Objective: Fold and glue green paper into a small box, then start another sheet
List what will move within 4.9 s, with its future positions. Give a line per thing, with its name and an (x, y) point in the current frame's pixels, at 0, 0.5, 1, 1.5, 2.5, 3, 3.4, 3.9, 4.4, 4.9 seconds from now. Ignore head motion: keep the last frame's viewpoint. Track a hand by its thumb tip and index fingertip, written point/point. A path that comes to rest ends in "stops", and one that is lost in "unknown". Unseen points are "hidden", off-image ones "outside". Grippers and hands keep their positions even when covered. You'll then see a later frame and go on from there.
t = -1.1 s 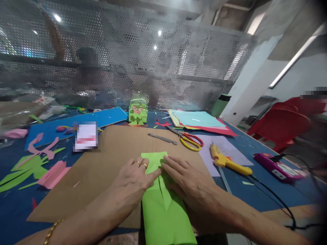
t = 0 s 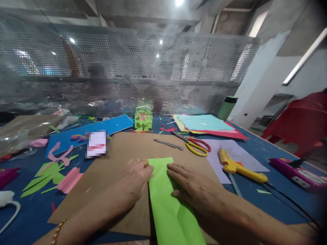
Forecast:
folded green paper sheet: (171, 206) (170, 205) (170, 200) (170, 198) (171, 200) (170, 198) (170, 200) (170, 199) (170, 199) (171, 203)
left hand: (148, 172)/(154, 176) (152, 177)/(156, 179) (154, 172)/(158, 170) (151, 173)/(158, 165) (152, 172)/(157, 172) (151, 176)/(156, 174) (153, 174)/(155, 175) (145, 168)/(153, 166) (145, 170)/(154, 167) (145, 172)/(156, 166)
right hand: (172, 193)/(165, 172) (170, 183)/(164, 175) (166, 169)/(162, 167) (163, 173)/(162, 167) (163, 171)/(164, 169) (166, 168)/(163, 169) (162, 172)/(162, 167) (162, 171)/(159, 165) (165, 166)/(160, 163) (167, 163)/(164, 165)

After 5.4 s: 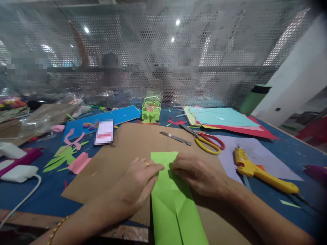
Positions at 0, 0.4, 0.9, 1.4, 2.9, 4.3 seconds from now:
folded green paper sheet: (174, 202) (174, 201) (174, 198) (172, 195) (168, 185) (164, 183)
left hand: (155, 176)/(166, 170) (140, 180)/(153, 183) (138, 182)/(152, 183) (137, 187)/(151, 185) (148, 199)/(152, 185) (144, 192)/(147, 183)
right hand: (178, 172)/(171, 176) (172, 168)/(169, 171) (167, 171)/(168, 175) (167, 173)/(166, 176) (164, 167)/(166, 174) unknown

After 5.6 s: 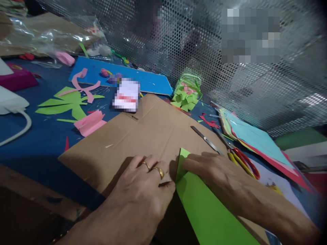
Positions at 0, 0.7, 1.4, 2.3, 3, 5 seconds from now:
folded green paper sheet: (205, 206) (206, 209) (200, 218) (201, 214) (199, 210) (202, 217)
left hand: (170, 201)/(173, 188) (155, 188)/(180, 173) (209, 174)/(202, 189) (191, 172)/(190, 183) (189, 162)/(192, 180) (195, 177)/(190, 174)
right hand: (208, 172)/(180, 175) (187, 168)/(189, 160) (176, 188)/(183, 156) (197, 171)/(203, 156) (205, 187)/(194, 180) (223, 222)/(215, 230)

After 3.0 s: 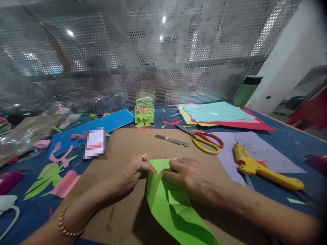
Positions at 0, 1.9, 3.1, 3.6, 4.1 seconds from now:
folded green paper sheet: (172, 203) (167, 207) (174, 192) stops
left hand: (150, 168)/(158, 181) (160, 177)/(155, 177) (161, 173)/(166, 175) stops
right hand: (173, 181)/(166, 180) (180, 201)/(176, 211) (187, 187)/(183, 190) (184, 182)/(176, 182) (184, 183)/(181, 184)

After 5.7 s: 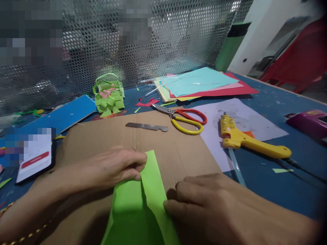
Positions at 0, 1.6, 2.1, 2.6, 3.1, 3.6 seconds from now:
folded green paper sheet: (142, 208) (147, 215) (145, 216) (145, 216) (151, 213) (151, 213)
right hand: (177, 221)/(184, 229) (183, 199)/(180, 211) (180, 199)/(171, 203) (178, 200)/(174, 203) (175, 201)/(169, 198) (176, 204)/(173, 202)

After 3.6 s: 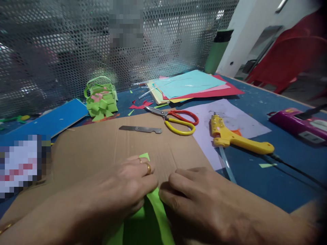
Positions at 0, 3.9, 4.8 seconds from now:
folded green paper sheet: (146, 218) (152, 203) (145, 205)
left hand: (143, 184)/(144, 198) (132, 173)/(127, 171) (122, 169)/(110, 176)
right hand: (171, 205)/(168, 203) (148, 176)/(150, 182) (150, 173)/(150, 181)

